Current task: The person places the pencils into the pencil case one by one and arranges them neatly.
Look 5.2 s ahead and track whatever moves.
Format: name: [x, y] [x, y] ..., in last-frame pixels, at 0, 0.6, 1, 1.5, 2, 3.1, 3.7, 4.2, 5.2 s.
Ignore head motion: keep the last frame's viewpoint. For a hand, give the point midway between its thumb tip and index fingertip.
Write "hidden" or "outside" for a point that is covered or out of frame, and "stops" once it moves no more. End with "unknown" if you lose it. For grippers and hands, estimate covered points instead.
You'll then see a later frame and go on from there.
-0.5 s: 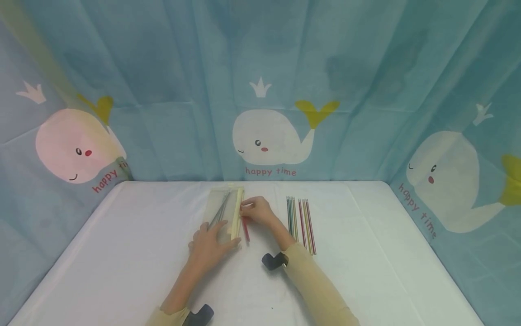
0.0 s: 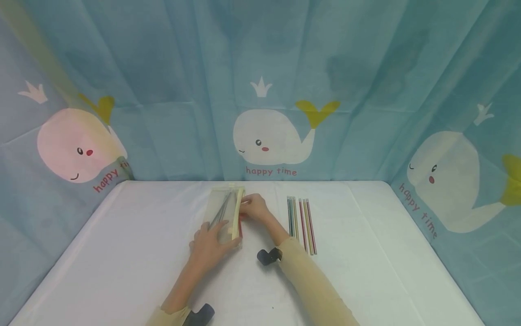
dark blue striped pencil: [290, 222] [290, 222] [290, 222] [290, 222] [290, 222] [290, 222] [290, 222] [290, 222] [281, 227]
right hand: [232, 207] [230, 206] [229, 207] [228, 208] [236, 209] [262, 208] [270, 207] [279, 204] [276, 210]

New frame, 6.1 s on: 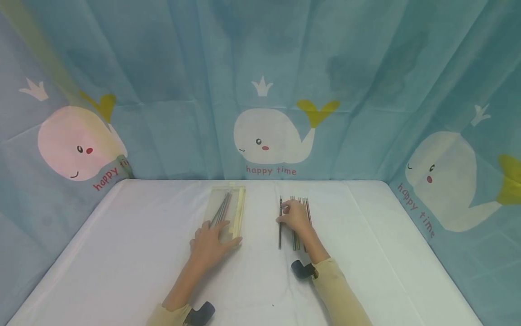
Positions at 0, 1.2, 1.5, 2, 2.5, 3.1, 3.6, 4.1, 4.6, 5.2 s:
dark blue striped pencil: [280, 223] [278, 220] [276, 220] [271, 222] [261, 224] [250, 223] [242, 223] [238, 223] hidden hidden
right hand: [275, 214] [273, 208] [269, 209] [263, 211] [253, 214] [241, 212] [235, 209] [232, 206] [229, 206] [226, 209]

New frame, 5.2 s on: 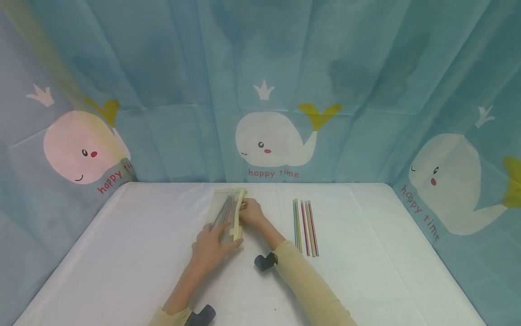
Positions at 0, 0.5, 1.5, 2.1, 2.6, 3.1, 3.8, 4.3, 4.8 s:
right hand: [229, 211] [229, 212] [252, 211] [261, 211] [271, 208] [282, 203] [285, 207] [281, 212] [278, 218]

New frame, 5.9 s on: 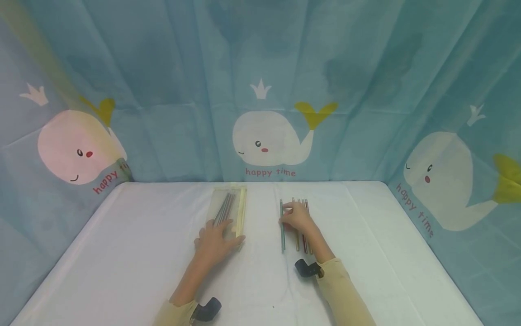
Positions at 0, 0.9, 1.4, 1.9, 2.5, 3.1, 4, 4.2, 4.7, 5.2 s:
teal striped pencil: [282, 225] [279, 222] [276, 221] [264, 224] [253, 222] [245, 223] hidden hidden hidden hidden
right hand: [277, 214] [275, 209] [270, 209] [257, 212] [244, 210] [239, 206] [231, 205] [230, 205] [229, 207] [236, 206]

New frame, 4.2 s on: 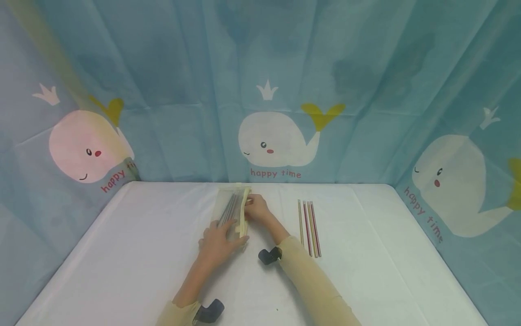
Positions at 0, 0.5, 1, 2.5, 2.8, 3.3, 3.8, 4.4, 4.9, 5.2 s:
yellow striped pencil: [300, 225] [300, 225] [300, 225] [300, 225] [300, 225] [300, 225] [295, 231] [294, 230] [292, 230] [288, 229]
right hand: [235, 206] [233, 208] [240, 207] [276, 206] [284, 204] [290, 206] [288, 213] stops

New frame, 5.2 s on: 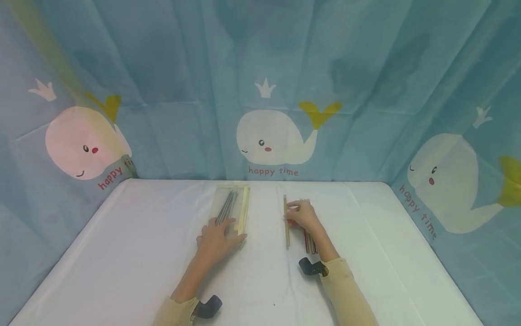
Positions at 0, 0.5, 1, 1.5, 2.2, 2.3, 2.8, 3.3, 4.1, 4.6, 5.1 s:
yellow striped pencil: [287, 222] [278, 222] [266, 221] [258, 219] [247, 221] [246, 221] hidden hidden hidden hidden hidden
right hand: [282, 211] [272, 211] [259, 210] [251, 209] [241, 207] [240, 206] [237, 205] [233, 205] [238, 206] [248, 209] [262, 208]

